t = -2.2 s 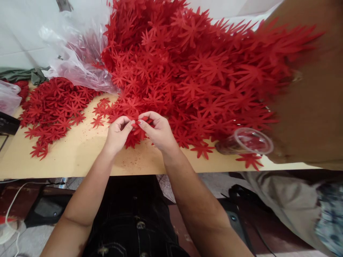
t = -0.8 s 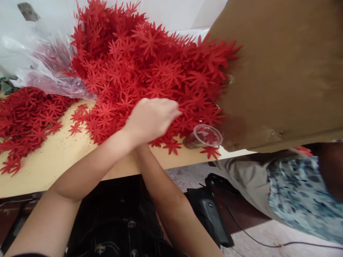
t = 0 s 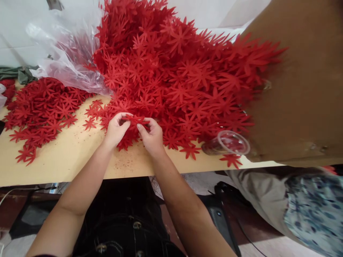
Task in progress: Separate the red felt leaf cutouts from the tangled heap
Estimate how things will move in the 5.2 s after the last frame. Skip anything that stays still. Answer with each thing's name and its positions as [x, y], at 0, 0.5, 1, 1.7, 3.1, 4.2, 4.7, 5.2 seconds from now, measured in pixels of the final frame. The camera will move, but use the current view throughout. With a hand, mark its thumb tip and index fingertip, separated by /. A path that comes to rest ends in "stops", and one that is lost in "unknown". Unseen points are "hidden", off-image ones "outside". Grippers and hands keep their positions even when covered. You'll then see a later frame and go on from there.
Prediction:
small stack of red felt leaves: [135, 121] [135, 120] [139, 123] [123, 122] [127, 125] [53, 112] [53, 110] hidden
left hand: [130, 122]/[132, 118] [126, 119]/[122, 115] [138, 125]/[137, 117] [122, 122]/[119, 120] [125, 128]/[124, 121] [66, 119]/[64, 113] [70, 122]/[65, 111] [76, 121]/[75, 109]
right hand: [137, 124]/[139, 121] [142, 121]/[143, 128] [143, 120]/[140, 128] [154, 115]/[151, 119] [127, 125]/[131, 130] [138, 123]/[140, 112] [138, 125]/[136, 122] [121, 128]/[120, 123]

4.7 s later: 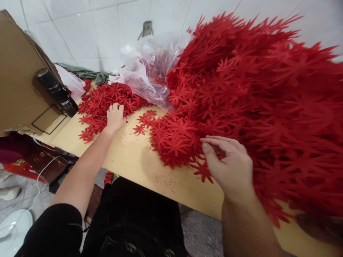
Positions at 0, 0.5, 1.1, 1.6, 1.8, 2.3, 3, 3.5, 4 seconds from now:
small clump of red felt leaves: hidden hidden hidden [197, 155] [186, 161] [176, 149] [165, 138] [173, 141] [177, 144]
left hand: [124, 118]/[123, 107] [135, 118]/[137, 108] [179, 151]/[192, 143] [205, 174]/[206, 140] [190, 140]/[199, 136] [184, 142]/[184, 126] [162, 129]/[174, 131] [165, 130]/[178, 133] [167, 129]/[181, 133]
right hand: [205, 144]/[200, 140] [184, 140]/[181, 134] [174, 141]/[174, 138] [213, 137]/[189, 146] [203, 138]/[189, 149] [179, 148]/[171, 125] [261, 154]/[243, 144] [289, 213]/outside unknown

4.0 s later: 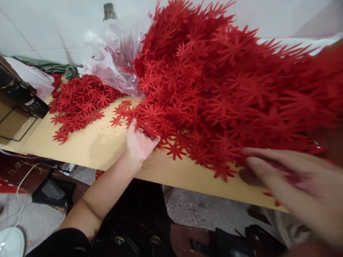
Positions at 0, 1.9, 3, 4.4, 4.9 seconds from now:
clear plastic cup: hidden [245, 172] [218, 167] hidden hidden
left hand: [137, 119]/[148, 121] [144, 123]/[146, 123] [211, 178]/[204, 173] [177, 136]/[181, 139] [115, 123]/[116, 118]

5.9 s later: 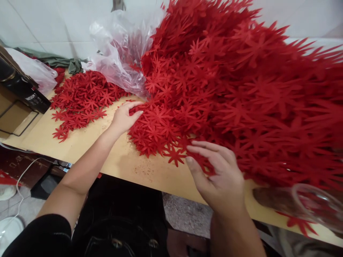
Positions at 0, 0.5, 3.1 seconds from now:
small stack of red felt leaves: [136, 110] [148, 128] [157, 140]
left hand: [143, 113]/[144, 104] [143, 116]/[151, 127] unknown
right hand: [187, 158]/[187, 148] [147, 129]/[148, 124] [182, 137]/[154, 102]

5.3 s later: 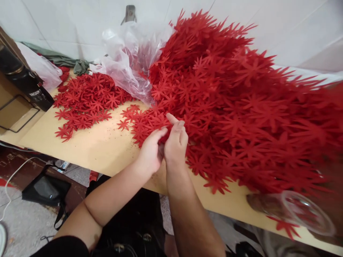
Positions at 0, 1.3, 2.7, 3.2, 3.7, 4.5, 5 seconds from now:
small stack of red felt leaves: [164, 138] [164, 113] [169, 114] [169, 113] [162, 114] [162, 114] [166, 112]
left hand: [166, 129]/[169, 129] [159, 117]/[160, 116] [159, 117]/[159, 116] [153, 116]/[153, 109] [160, 111]/[156, 113] [160, 111]/[157, 114] [169, 114]/[161, 115]
right hand: [182, 125]/[168, 114] [161, 114]/[161, 115] [178, 113]/[178, 113] [182, 108]/[177, 121] [160, 115]/[159, 117] [160, 116]/[160, 117] [169, 112]/[165, 122]

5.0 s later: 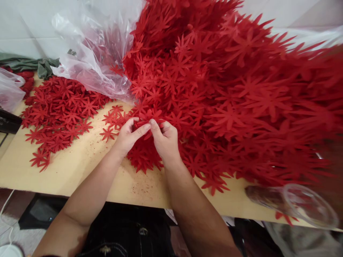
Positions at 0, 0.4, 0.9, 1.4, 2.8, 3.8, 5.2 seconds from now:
small stack of red felt leaves: [147, 120] [144, 120] [143, 118] [148, 121] [139, 121] [145, 121] [139, 122]
left hand: [151, 125]/[144, 124] [144, 123]/[140, 120] [147, 124]/[142, 121] [146, 122]/[142, 131] [138, 119]/[134, 121] [136, 118]/[130, 119] [131, 115]/[128, 120]
right hand: [150, 121]/[150, 131] [152, 121]/[151, 133] [148, 124]/[151, 113] [146, 125]/[145, 123] [139, 130]/[139, 127] [154, 120]/[155, 122] [144, 126]/[147, 133]

